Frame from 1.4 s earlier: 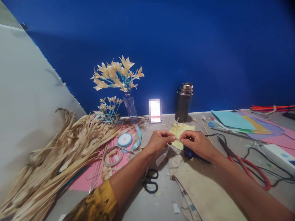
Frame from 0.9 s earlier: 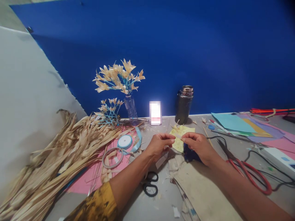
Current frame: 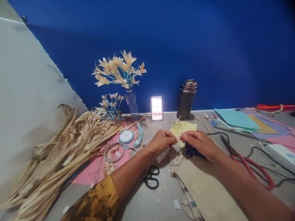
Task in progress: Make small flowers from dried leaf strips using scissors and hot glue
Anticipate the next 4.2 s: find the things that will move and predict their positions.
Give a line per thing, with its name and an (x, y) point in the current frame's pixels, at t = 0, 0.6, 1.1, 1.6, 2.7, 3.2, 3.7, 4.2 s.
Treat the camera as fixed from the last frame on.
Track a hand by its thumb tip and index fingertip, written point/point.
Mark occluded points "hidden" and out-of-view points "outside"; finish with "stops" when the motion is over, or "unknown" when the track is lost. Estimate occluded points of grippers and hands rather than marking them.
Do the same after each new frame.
small dried-leaf flower on wire stem: (179, 139) (189, 131) (189, 135) (186, 132) (162, 142) (163, 144) (161, 147) (160, 146)
small dried-leaf petal: hidden hidden (139, 149) (147, 137) (154, 145) (157, 148) hidden hidden
left hand: (177, 142)/(177, 143) (135, 137)/(129, 144) (137, 153)/(139, 156) (146, 140)/(143, 144) (157, 150)/(153, 149) (158, 152)/(154, 150) (157, 149)/(158, 152) (155, 148)/(155, 151)
right hand: (180, 135)/(181, 143) (187, 129)/(191, 132) (187, 129)/(192, 133) (185, 130)/(187, 134) (163, 137)/(166, 143) (164, 137)/(166, 143) (163, 140)/(164, 145) (162, 143)/(163, 146)

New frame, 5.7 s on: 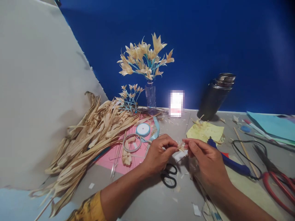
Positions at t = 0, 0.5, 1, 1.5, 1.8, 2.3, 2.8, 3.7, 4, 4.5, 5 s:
small dried-leaf flower on wire stem: (182, 146) (181, 145) (181, 146) (179, 145) (179, 144) (177, 146) (163, 133) (162, 132) (163, 134) (165, 136) (162, 136)
left hand: (178, 149)/(179, 152) (179, 150)/(178, 152) (183, 151)/(177, 152) (180, 150)/(176, 151) (178, 148)/(175, 150) (175, 147)/(174, 149) (160, 134)/(160, 136) (161, 133)/(159, 135) (163, 134)/(159, 136) (167, 136)/(163, 140) (166, 136)/(158, 138)
right hand: (188, 141)/(183, 142) (190, 140)/(184, 147) (185, 145)/(183, 152) (187, 144)/(184, 150) (188, 143)/(185, 148) (180, 152)/(180, 154) (186, 145)/(190, 153) (185, 149)/(182, 153) (185, 149)/(182, 152) (184, 149)/(182, 154) (185, 145)/(191, 158)

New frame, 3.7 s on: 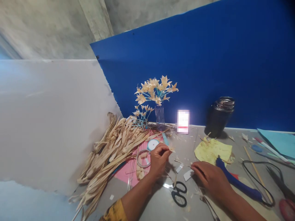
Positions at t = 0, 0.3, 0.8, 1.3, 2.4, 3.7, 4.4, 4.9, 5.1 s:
small dried-leaf flower on wire stem: (172, 149) (172, 150) (175, 153) (173, 153) (180, 149) (183, 153) (187, 156) (179, 162) (181, 159)
left hand: (171, 150)/(170, 152) (173, 151)/(170, 153) (176, 154)/(173, 156) (175, 154)/(169, 155) (183, 150)/(179, 153) (185, 153)/(181, 156) (185, 155)/(184, 157) (179, 147)/(179, 156) (182, 154)/(184, 151)
right hand: (194, 167)/(191, 170) (194, 167)/(192, 170) (193, 167)/(192, 171) (193, 163)/(200, 176) (193, 165)/(192, 168) (187, 156)/(186, 157) (194, 152)/(192, 158) (199, 149)/(199, 156) (197, 149)/(197, 157)

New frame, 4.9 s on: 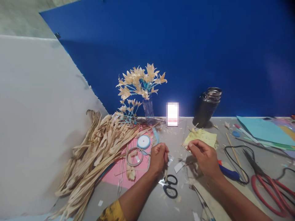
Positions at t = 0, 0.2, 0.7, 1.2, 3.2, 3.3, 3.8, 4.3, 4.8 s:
small dried-leaf flower on wire stem: (170, 159) (171, 156) (158, 130) (167, 130) (168, 139) (169, 139) (167, 138) (170, 140) (178, 147)
left hand: (169, 144)/(169, 152) (172, 151)/(173, 147) (159, 137)/(159, 138) (170, 136)/(166, 138) (171, 143)/(168, 145) (171, 143)/(168, 145) (171, 142)/(167, 145) (173, 145)/(170, 146) (179, 152)/(179, 151)
right hand: (189, 144)/(189, 151) (186, 145)/(186, 152) (188, 143)/(188, 146) (199, 153)/(196, 158) unknown

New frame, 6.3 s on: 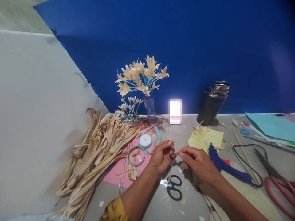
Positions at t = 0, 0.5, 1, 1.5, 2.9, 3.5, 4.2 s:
small dried-leaf flower on wire stem: (171, 140) (171, 140) (171, 141) (178, 150) (177, 140) (172, 139) (176, 140)
left hand: (173, 143)/(172, 143) (174, 143)/(173, 144) (174, 145)/(171, 147) (175, 146)/(176, 144) (179, 145)/(178, 148) (176, 142)/(173, 146) (176, 143)/(179, 146)

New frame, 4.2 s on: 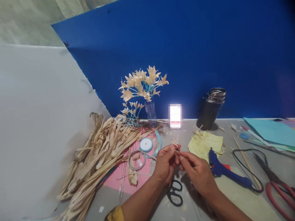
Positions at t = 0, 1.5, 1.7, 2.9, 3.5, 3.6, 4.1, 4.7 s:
small dried-leaf flower on wire stem: (176, 143) (174, 151) (180, 160) (184, 129) (199, 134) (194, 133) (259, 99) (245, 127)
left hand: (176, 147)/(179, 150) (178, 153)/(180, 162) (180, 160)/(184, 170) (178, 159)/(182, 164) (178, 162)/(183, 167) (179, 161)/(183, 167) (179, 156)/(181, 162) (187, 161)/(185, 166)
right hand: (181, 157)/(175, 156) (183, 156)/(181, 157) (187, 157)/(181, 157) (181, 154)/(178, 156) (185, 153)/(184, 158) (182, 153)/(181, 158) (248, 135)/(243, 138) (243, 142)/(245, 141)

